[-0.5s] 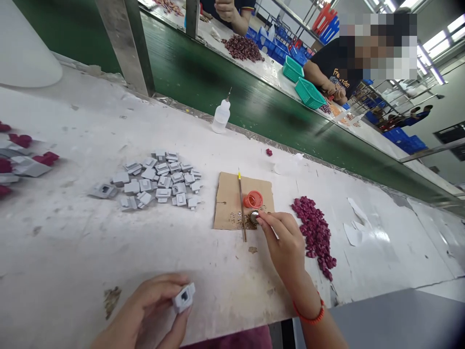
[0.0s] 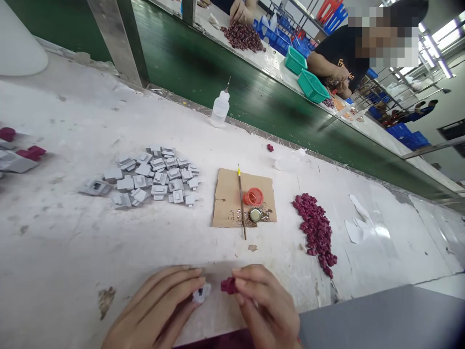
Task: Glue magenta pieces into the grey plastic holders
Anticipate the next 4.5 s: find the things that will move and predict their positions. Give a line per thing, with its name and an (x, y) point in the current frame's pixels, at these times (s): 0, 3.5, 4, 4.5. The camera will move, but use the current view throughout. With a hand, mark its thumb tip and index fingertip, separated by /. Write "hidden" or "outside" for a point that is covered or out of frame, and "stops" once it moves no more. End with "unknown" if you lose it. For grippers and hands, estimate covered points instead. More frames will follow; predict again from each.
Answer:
grey plastic holder: (201, 293) hidden hidden (5, 195)
magenta plastic piece: (229, 286) hidden hidden (18, 182)
magenta plastic piece: hidden (265, 218) (259, 216) (214, 291)
right hand: (246, 290)/(241, 280) (273, 222)/(263, 217) (266, 221)/(254, 216) (230, 295)/(227, 298)

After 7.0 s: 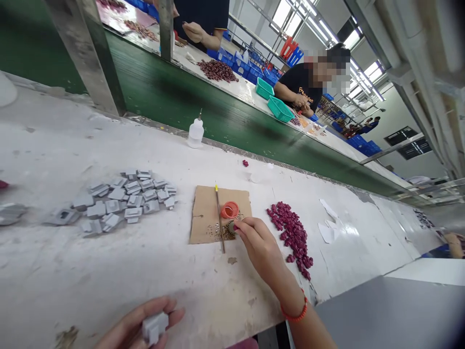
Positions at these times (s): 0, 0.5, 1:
magenta plastic piece: (236, 228) (236, 230) (185, 316)
right hand: (242, 232)/(231, 222) (243, 236)/(234, 227) (198, 326)/(187, 314)

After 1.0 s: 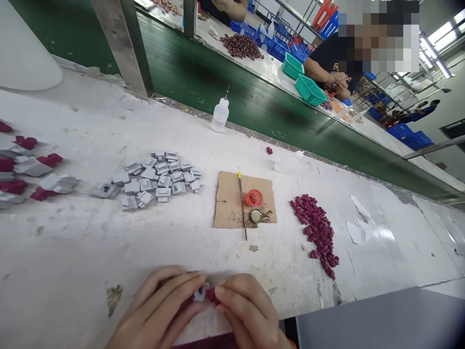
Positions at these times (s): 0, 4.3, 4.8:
magenta plastic piece: hidden (298, 241) (262, 218)
right hand: (225, 307)/(216, 295) (302, 249)/(301, 233) (268, 222)/(258, 212)

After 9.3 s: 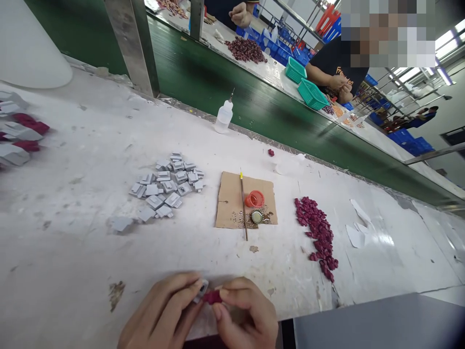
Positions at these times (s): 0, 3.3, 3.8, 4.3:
grey plastic holder: (121, 224) hidden hidden (200, 289)
magenta plastic piece: hidden (261, 218) (218, 304) (214, 294)
right hand: (220, 305)/(219, 300) (267, 219)/(259, 217) (228, 317)/(228, 306) (221, 301)/(222, 299)

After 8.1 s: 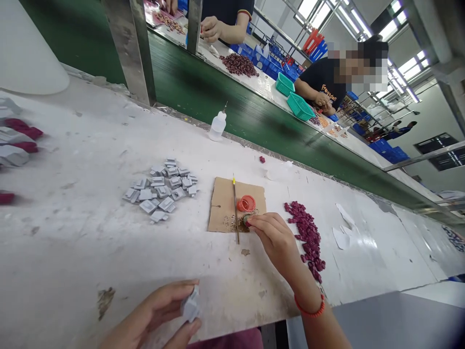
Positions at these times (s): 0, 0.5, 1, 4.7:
magenta plastic piece: (248, 223) (259, 230) (215, 298) hidden
right hand: (256, 226)/(246, 225) (265, 237)/(260, 232) (224, 308)/(218, 303) (260, 257)/(258, 248)

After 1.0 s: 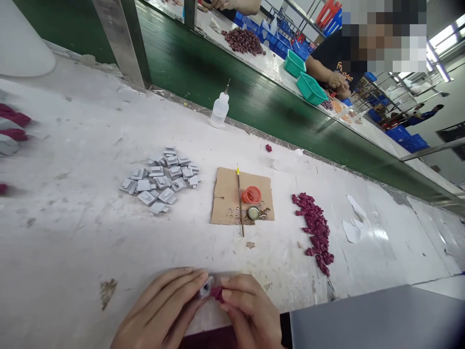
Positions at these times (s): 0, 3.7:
left hand: (197, 307)/(207, 280) (196, 300)/(200, 273)
right hand: (228, 303)/(222, 300) (266, 252)/(264, 243)

